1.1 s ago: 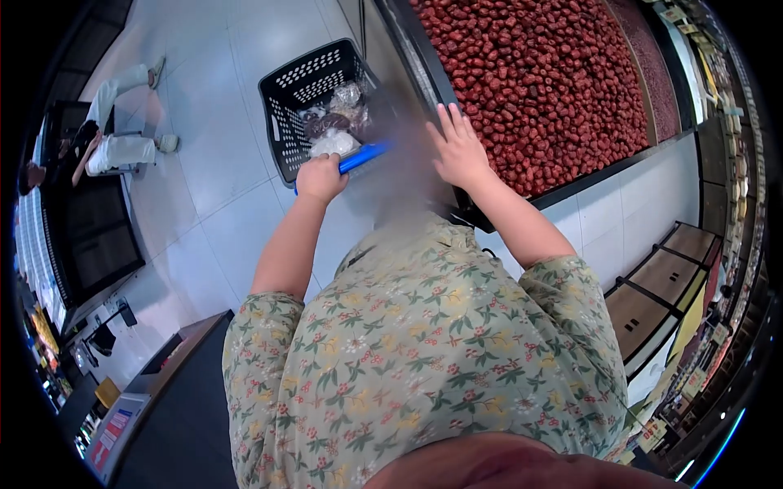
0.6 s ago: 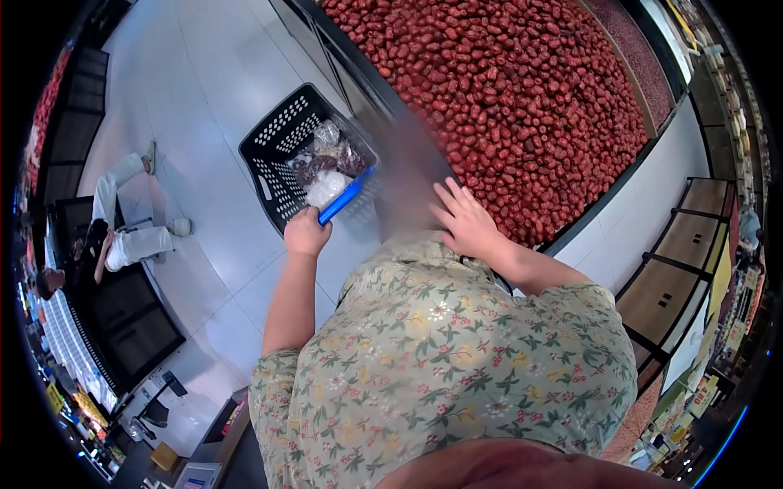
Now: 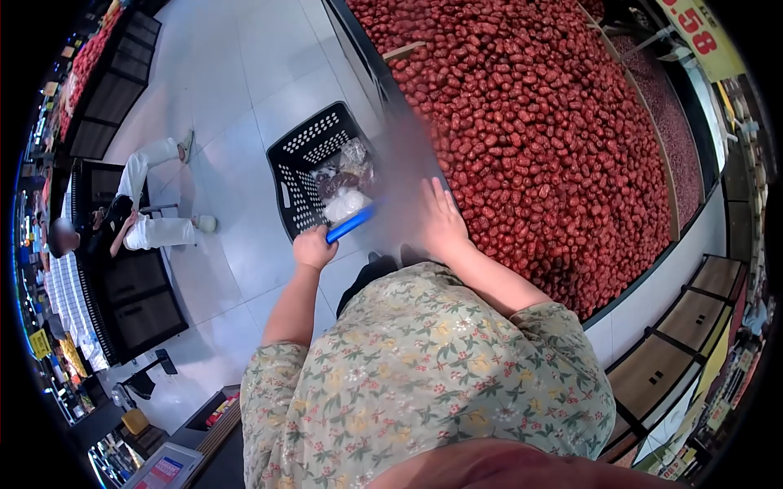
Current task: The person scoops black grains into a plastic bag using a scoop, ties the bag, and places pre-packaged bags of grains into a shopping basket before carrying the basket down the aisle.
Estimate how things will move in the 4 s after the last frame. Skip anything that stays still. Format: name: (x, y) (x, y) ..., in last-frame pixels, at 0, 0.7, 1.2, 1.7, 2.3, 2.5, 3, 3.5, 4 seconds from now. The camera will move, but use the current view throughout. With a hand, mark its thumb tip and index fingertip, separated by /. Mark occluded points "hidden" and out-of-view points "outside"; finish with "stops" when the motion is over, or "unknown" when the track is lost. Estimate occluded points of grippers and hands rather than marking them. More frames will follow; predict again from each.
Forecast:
black shopping basket with blue handle: (323, 171) (287, 130) (260, 106) (254, 84) (262, 50) (259, 48) (258, 22) outside outside
left hand: (332, 241)/(325, 235) (299, 180)/(293, 177) (273, 144)/(268, 141) (259, 120)/(254, 117) (253, 89)/(250, 85) (251, 86)/(248, 81) (244, 55)/(241, 51) (243, 24)/(240, 21) (245, 4)/(242, 1)
right hand: (425, 223)/(421, 202) (406, 198)/(401, 176) (371, 141)/(366, 121) (355, 122)/(352, 106) (313, 39)/(312, 35) (310, 30)/(310, 25) (313, 23)/(313, 17) outside outside

